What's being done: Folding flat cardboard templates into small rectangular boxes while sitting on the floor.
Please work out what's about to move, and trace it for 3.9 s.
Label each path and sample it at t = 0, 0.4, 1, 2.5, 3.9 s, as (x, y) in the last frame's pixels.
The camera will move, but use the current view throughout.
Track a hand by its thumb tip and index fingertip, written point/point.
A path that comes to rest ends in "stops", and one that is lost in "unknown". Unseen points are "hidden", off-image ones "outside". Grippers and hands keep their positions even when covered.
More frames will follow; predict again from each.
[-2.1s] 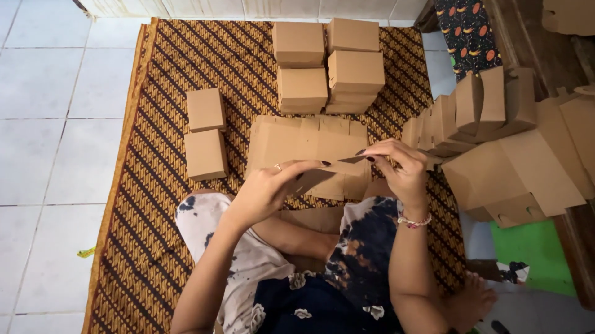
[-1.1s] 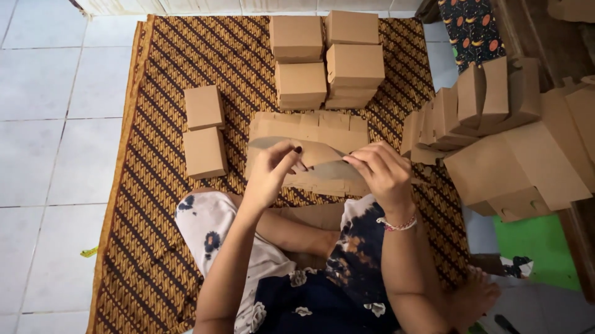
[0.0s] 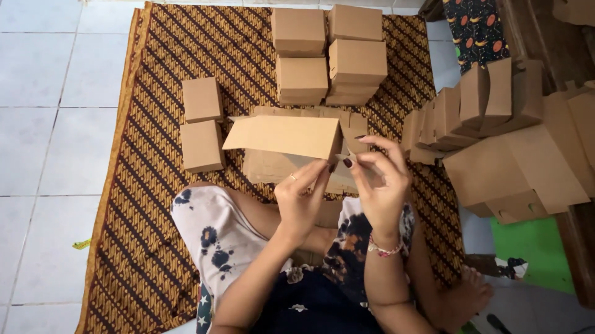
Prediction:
brown cardboard box template: (296, 141) (297, 144) (297, 143) (298, 147) (329, 145)
left hand: (327, 168)/(331, 160) (329, 171)/(330, 163) (330, 169)/(330, 162) (334, 173)/(331, 156) (283, 151)/(292, 137)
right hand: (352, 155)/(355, 157) (348, 157)/(350, 161) (346, 156)/(348, 159) (341, 156)/(343, 159) (397, 151)/(400, 158)

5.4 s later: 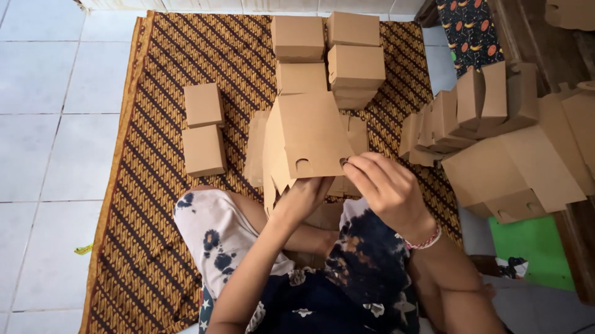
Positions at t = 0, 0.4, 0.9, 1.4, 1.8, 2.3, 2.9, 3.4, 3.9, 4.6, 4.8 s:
brown cardboard box template: (307, 139) (302, 134) (291, 166) (289, 162) (292, 159) (292, 153) (292, 154) (293, 154) (296, 149) (306, 158) (311, 165)
left hand: (329, 180)/(332, 172) (330, 165)/(323, 162) (331, 156)/(333, 155) (334, 159)/(333, 154) (337, 159)/(337, 155) (337, 157)/(334, 147) (333, 158)/(325, 139) (332, 155)/(331, 148) (330, 147)/(337, 150) (349, 173)/(351, 163) (348, 171)/(349, 162)
right hand: (347, 162)/(344, 164) (349, 152)/(346, 155) (341, 137)/(347, 144) (340, 142)/(345, 145) (338, 142)/(346, 144) (340, 138)/(349, 142) (345, 140)/(346, 142) (349, 141)/(349, 142) (349, 152)/(350, 145) (337, 154)/(334, 150) (340, 155)/(339, 150)

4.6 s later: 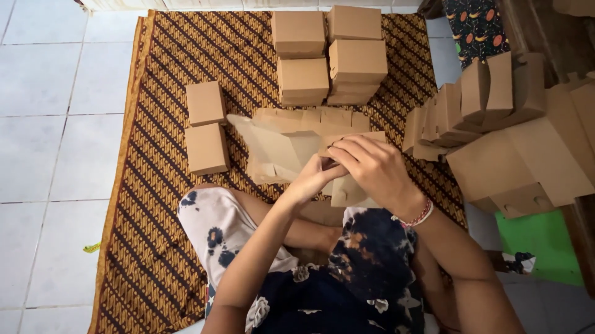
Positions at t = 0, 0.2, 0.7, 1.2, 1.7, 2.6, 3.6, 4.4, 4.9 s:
brown cardboard box template: (307, 156) (312, 162) (323, 160) (325, 168) (315, 139) (301, 153) (302, 149) (305, 147) (303, 141)
left hand: (350, 171)/(352, 160) (349, 168)/(350, 159) (292, 122)/(319, 152) (298, 146)/(309, 151) (305, 131)/(306, 125) (325, 163)/(309, 149) (321, 148)/(324, 138) (333, 144)/(325, 141) (329, 130)/(311, 133)
right hand: (337, 152)/(335, 147) (340, 152)/(339, 147) (347, 148)/(344, 146) (350, 146)/(344, 144) (351, 128)/(352, 129) (342, 131)/(342, 129) (340, 133)/(339, 129) (329, 138)/(330, 139) (339, 147)/(335, 134)

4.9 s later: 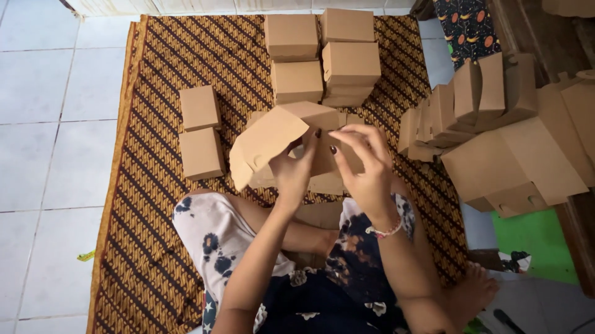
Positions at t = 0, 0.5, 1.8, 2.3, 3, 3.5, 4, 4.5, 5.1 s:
brown cardboard box template: (297, 141) (296, 141) (321, 151) (319, 148) (316, 144) (318, 143) (317, 141) (313, 141) (318, 139)
left hand: (323, 129)/(306, 133) (332, 159)/(328, 164) (309, 121)/(316, 138) (312, 133)/(313, 133) (328, 141)/(329, 128) (327, 143)/(327, 130) (327, 143)/(326, 130) (332, 144)/(328, 133) (325, 143)/(321, 131)
right hand: (334, 146)/(330, 134) (301, 169)/(298, 161) (339, 131)/(337, 132) (344, 129)/(343, 129) (343, 130)/(344, 130) (341, 131)/(346, 131) (346, 130)/(349, 130) (339, 130)/(343, 131) (339, 135)/(340, 134)

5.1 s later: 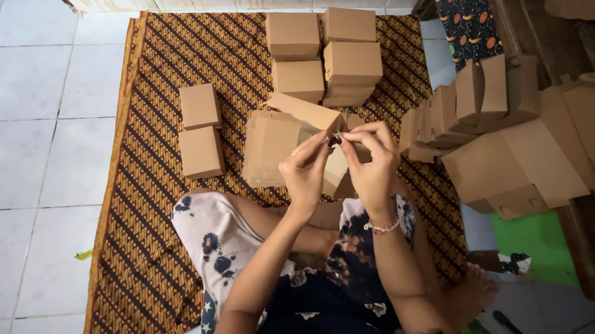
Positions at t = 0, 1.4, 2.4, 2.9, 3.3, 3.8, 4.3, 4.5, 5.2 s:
brown cardboard box template: (321, 139) (311, 143) (312, 143) (334, 130) (350, 120) (349, 121) (345, 116) (333, 124) (332, 154)
left hand: (328, 143)/(324, 131) (329, 149)/(326, 133) (336, 151)/(338, 133) (314, 160)/(325, 151) (295, 144)/(265, 119) (282, 147)/(278, 120) (273, 137)/(271, 107) (275, 138)/(275, 108) (309, 157)/(308, 126)
right hand: (342, 135)/(343, 135) (340, 138)/(341, 133) (345, 134)/(349, 135) (404, 121)/(407, 123) (426, 120)/(434, 123) (424, 124)/(426, 130) (409, 130)/(422, 130) (392, 133)/(423, 118) (356, 138)/(351, 120)

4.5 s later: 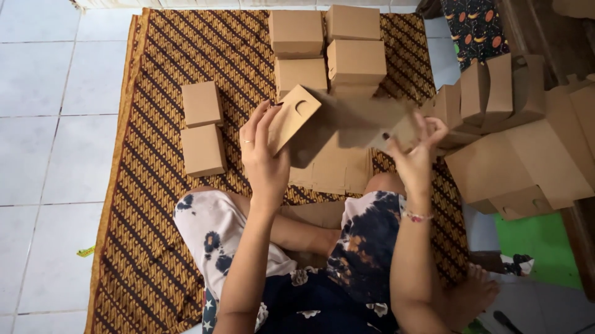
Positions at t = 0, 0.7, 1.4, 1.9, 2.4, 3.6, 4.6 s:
brown cardboard box template: (337, 122) (335, 153) (337, 174) (335, 173) (336, 175) (334, 165) (330, 159)
left hand: (279, 135)/(280, 106) (312, 156)/(312, 124) (298, 142)/(294, 125) (311, 149)/(304, 126) (321, 163)/(321, 134) (353, 173)/(333, 160) (339, 159)/(336, 153)
right hand: (395, 133)/(427, 119) (359, 137)/(355, 120) (363, 144)/(348, 140) (348, 151)/(340, 148) (345, 155)/(346, 145) (341, 141)/(352, 145) (342, 147)/(348, 148)

